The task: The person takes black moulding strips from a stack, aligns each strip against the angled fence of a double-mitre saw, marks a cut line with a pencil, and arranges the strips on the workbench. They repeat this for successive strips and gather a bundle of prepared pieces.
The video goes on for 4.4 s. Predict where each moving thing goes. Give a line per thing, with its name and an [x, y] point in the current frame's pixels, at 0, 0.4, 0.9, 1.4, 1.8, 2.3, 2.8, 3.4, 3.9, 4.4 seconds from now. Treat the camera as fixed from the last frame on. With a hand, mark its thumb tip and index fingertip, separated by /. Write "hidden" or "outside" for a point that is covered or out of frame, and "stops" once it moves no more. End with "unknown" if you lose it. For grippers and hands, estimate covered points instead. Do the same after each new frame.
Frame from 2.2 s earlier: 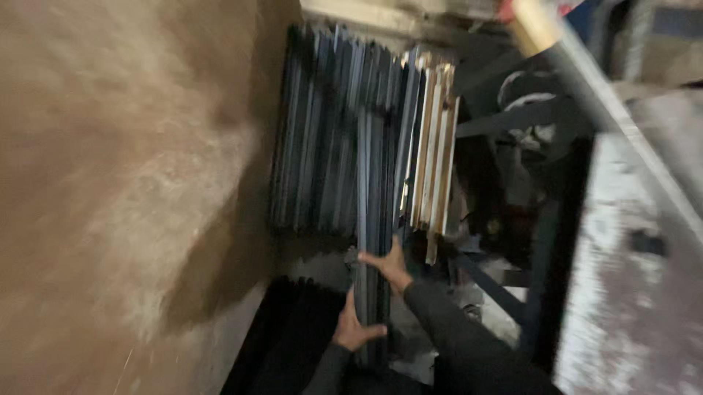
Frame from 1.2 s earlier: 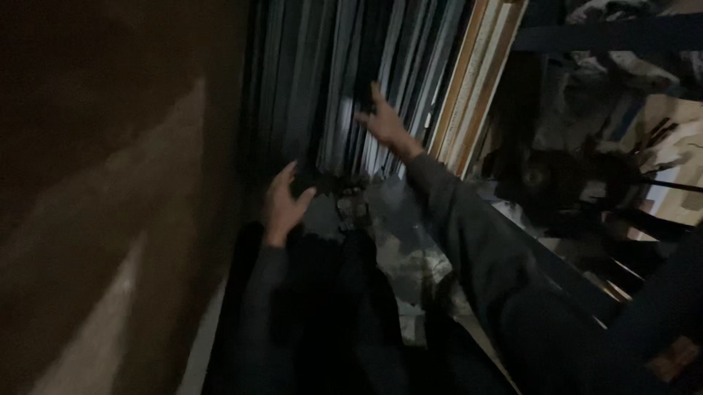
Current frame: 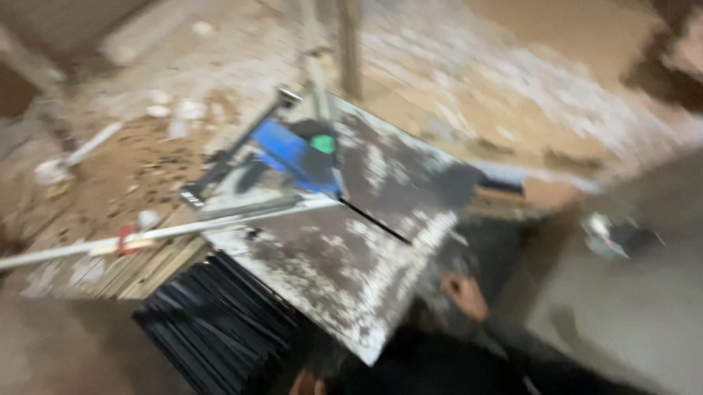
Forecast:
long black moulding strip: hidden hidden hidden hidden [481, 213] [528, 193] [621, 153] [579, 164] [504, 165] [409, 206]
left hand: [314, 369]/[297, 361] [358, 297]/[352, 281] [455, 200]/[451, 193] [417, 212]/[412, 212] [405, 195]/[399, 195] [428, 193]/[422, 194] [462, 155]/[457, 155] [447, 151]/[444, 150] [359, 188]/[356, 174] [256, 247]/[232, 229]
right hand: [441, 283]/[441, 284] [505, 305]/[506, 298] [496, 206]/[495, 209] [458, 213]/[458, 206] [462, 213]/[457, 207] [469, 205]/[471, 202] [552, 145]/[558, 139] [509, 167]/[521, 168] [511, 186]/[505, 173] [466, 206]/[454, 193]

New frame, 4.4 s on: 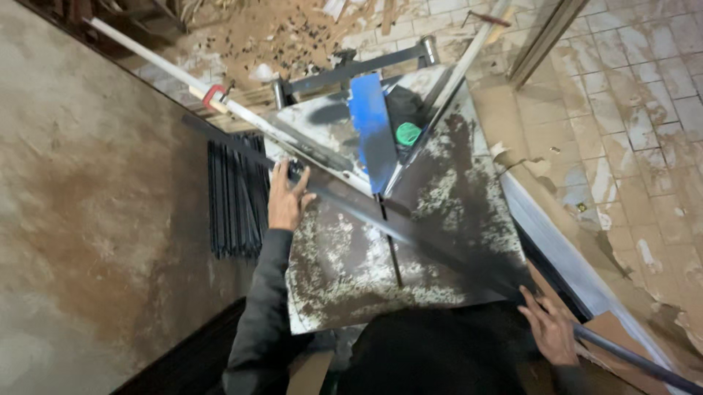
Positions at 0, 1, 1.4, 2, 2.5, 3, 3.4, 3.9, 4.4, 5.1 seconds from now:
long black moulding strip: [467, 271] [422, 201] [428, 211] [402, 213] [435, 235] [429, 232] [428, 228] [422, 219] [425, 212] [429, 212]
left hand: [318, 196]/[310, 169] [321, 167]/[298, 157] [310, 162]/[309, 158] [261, 133]/[236, 130] [312, 161]/[287, 152] [331, 166]/[302, 148] [335, 172]/[308, 152] [338, 166]/[306, 145] [344, 161]/[313, 141] [342, 155]/[310, 136]
right hand: [525, 313]/[525, 291] [497, 261]/[498, 241] [499, 265]/[498, 242] [475, 262]/[476, 244] [514, 285]/[516, 277] [473, 264]/[471, 245] [477, 260]/[467, 241] [475, 253]/[471, 243] [482, 245]/[486, 246] [482, 246]/[482, 239]

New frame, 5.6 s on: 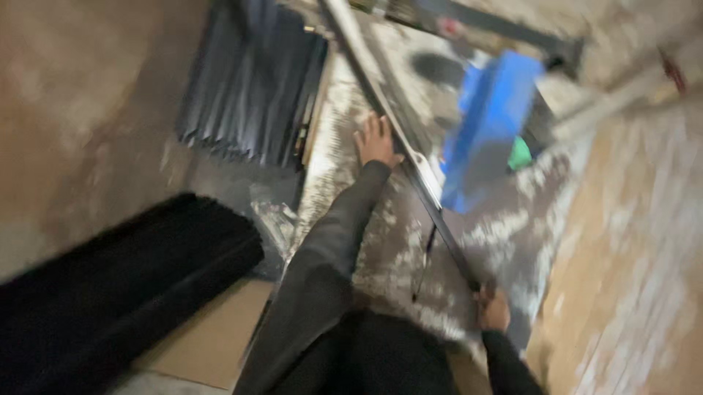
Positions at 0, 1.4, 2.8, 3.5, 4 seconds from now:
long black moulding strip: [450, 244] [503, 372] [424, 303] [410, 259] [428, 293]
short black mitred moulding piece: hidden [354, 119] [339, 256] stops
left hand: [404, 156]/[384, 113] [392, 195]/[377, 157] [348, 162]/[334, 131] [343, 135]/[328, 105] [374, 200]/[360, 166]
right hand: [472, 289]/[479, 280] [470, 318]/[477, 307] [454, 363]/[457, 343] [440, 320]/[445, 307] [440, 320]/[445, 307]

